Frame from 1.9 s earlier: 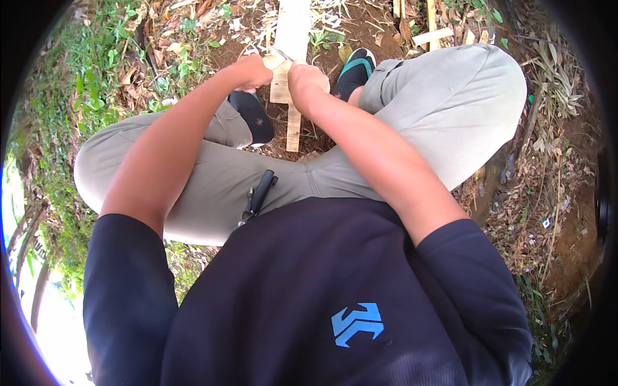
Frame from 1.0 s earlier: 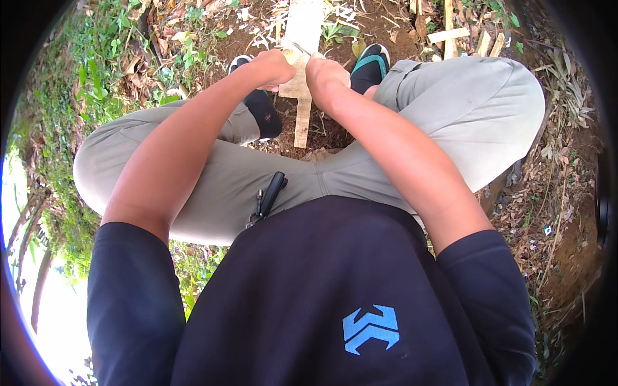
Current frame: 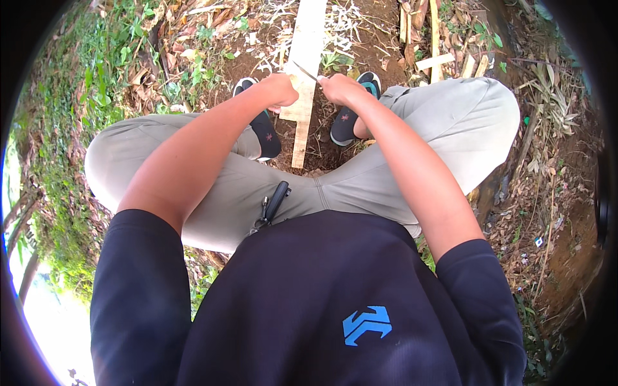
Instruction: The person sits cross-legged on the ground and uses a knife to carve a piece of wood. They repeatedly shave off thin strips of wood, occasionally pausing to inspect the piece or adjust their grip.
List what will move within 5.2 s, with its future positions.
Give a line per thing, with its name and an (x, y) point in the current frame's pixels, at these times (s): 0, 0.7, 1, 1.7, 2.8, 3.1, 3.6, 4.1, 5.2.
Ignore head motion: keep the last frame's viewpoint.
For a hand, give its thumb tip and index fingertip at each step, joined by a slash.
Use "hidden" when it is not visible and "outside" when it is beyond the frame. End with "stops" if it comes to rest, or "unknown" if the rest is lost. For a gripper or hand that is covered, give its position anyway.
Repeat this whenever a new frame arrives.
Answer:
curved knife with wooden handle: (311, 74) (308, 77) (305, 74) (303, 77) (310, 79) (310, 73) (308, 85) (298, 75) (312, 81)
left hand: (289, 93)/(281, 100) (290, 95)/(279, 102) (289, 92)/(277, 99) (286, 99)/(274, 103) (302, 104)/(290, 113) (284, 102)/(274, 105) (290, 99)/(280, 107) (294, 100)/(286, 105) (287, 101)/(279, 107)
right hand: (324, 80)/(334, 86) (316, 86)/(325, 94) (311, 80)/(323, 89) (316, 83)/(318, 90) (322, 92)/(322, 96) (325, 86)/(324, 86) (324, 103)/(321, 103) (315, 94)/(313, 92) (326, 101)/(325, 100)

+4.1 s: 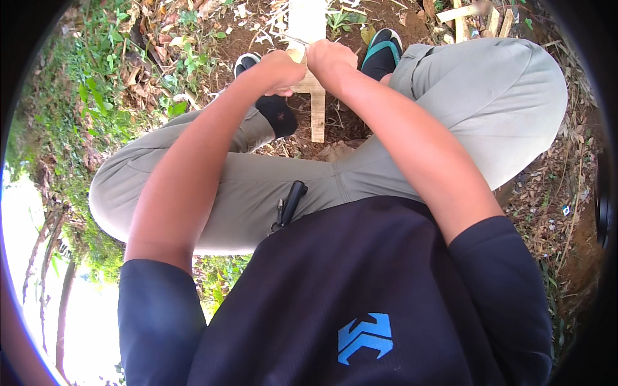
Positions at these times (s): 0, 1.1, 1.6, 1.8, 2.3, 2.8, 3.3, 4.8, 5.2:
curved knife with wooden handle: (301, 41) (318, 47) (308, 52) (308, 45) (313, 49) (304, 41) (317, 48) (307, 50) (311, 47)
left hand: (300, 74)/(292, 81) (292, 76)/(283, 85) (294, 74)/(285, 79) (297, 76)/(288, 81) (296, 75)/(288, 79) (297, 72)/(288, 73) (299, 75)/(291, 78) (288, 73)/(276, 80) (290, 74)/(281, 79)
right hand: (324, 60)/(322, 58) (338, 69)/(336, 65) (318, 66)/(326, 68) (320, 65)/(322, 67) (330, 76)/(329, 72) (323, 59)/(321, 57) (334, 76)/(331, 72) (322, 69)/(328, 66) (332, 72)/(330, 68)

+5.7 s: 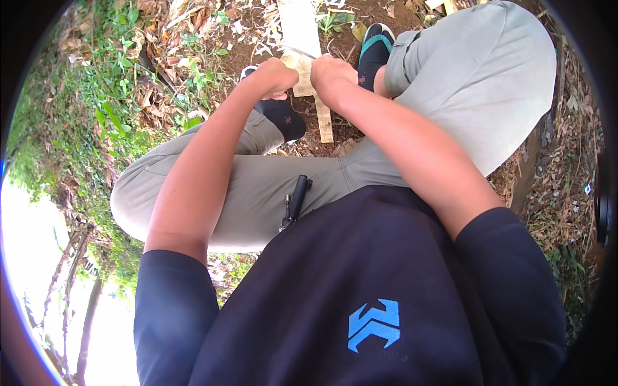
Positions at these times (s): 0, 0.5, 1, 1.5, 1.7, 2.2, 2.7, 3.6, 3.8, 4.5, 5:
right hand: (326, 80)/(325, 72) (326, 74)/(324, 68) (329, 77)/(325, 69) (332, 67)/(330, 65) (333, 66)/(331, 65) (330, 76)/(328, 71) (324, 75)/(324, 72) (318, 73)/(317, 70) (319, 68)/(316, 67) (333, 68)/(330, 63) (326, 69)/(322, 59)

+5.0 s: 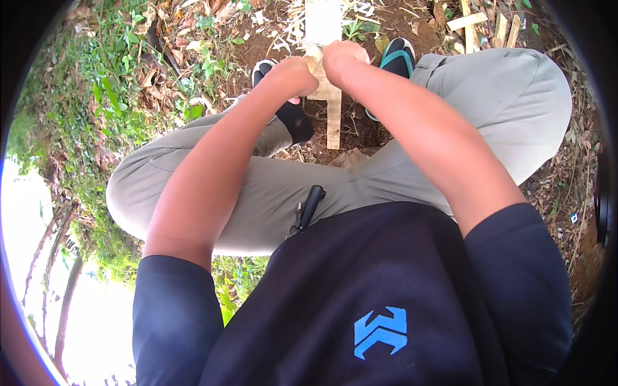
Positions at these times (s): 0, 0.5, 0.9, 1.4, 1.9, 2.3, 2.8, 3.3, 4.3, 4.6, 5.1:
curved knife with wooden handle: (321, 47) (336, 46) (334, 51) (330, 51) (337, 47) (330, 56) (336, 49) (334, 56) (334, 55) (331, 53) (336, 55)
right hand: (345, 76)/(342, 65) (361, 59)/(357, 57) (358, 71)/(357, 69) (356, 78)/(351, 69) (358, 62)/(354, 61) (353, 76)/(350, 71) (354, 66)/(352, 62) (353, 85)/(349, 79) (354, 78)/(349, 74) (350, 73)/(348, 69) (356, 74)/(353, 67)

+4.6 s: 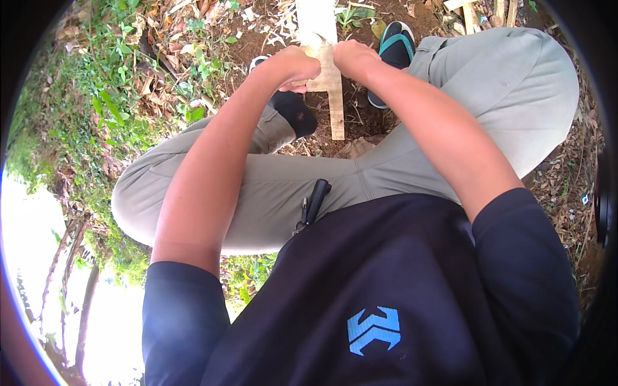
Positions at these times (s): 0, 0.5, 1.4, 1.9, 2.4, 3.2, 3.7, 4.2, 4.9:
curved knife with wooden handle: (328, 42) (334, 44) (335, 38) (335, 38) (335, 39) hidden outside hidden hidden
short wooden stick: (310, 52) (310, 52) (303, 54) outside hidden hidden outside outside outside
left hand: (312, 73)/(304, 77) (306, 71)/(301, 78) (304, 73)/(294, 81) (227, 47)/(211, 35) outside outside outside outside outside
right hand: (350, 62)/(348, 57) (356, 62)/(352, 55) (354, 52)/(351, 49) (368, 0)/(374, 1) (354, 37)/(355, 32) unknown

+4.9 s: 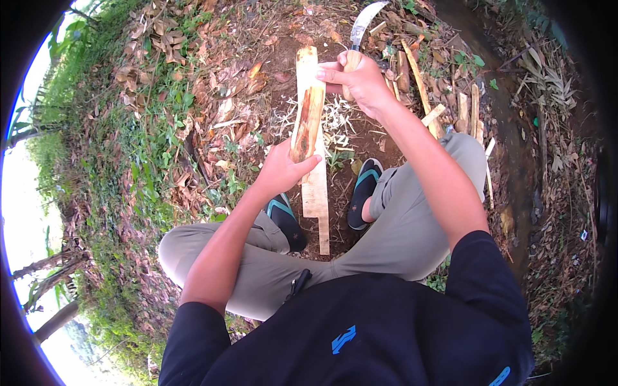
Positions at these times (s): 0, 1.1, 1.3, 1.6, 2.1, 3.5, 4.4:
curved knife with wooden handle: (356, 44) (362, 54) (372, 53) (346, 59) (341, 55) (322, 91) (326, 74)
short wooden stick: (308, 116) (305, 119) (300, 119) (306, 122) (311, 122) (253, 99) (275, 100)
left hand: (319, 159)/(310, 149) (311, 154)/(302, 143) (309, 152)/(300, 143) (309, 155)/(297, 145) (322, 159)/(302, 132) (290, 123)/(290, 119) (279, 124)/(291, 133)
right hand: (322, 71)/(341, 67) (334, 67)/(343, 68) (339, 69)/(350, 69) (320, 80)/(331, 80) (319, 84)/(333, 76) (299, 120)/(309, 107) (297, 98)/(312, 96)

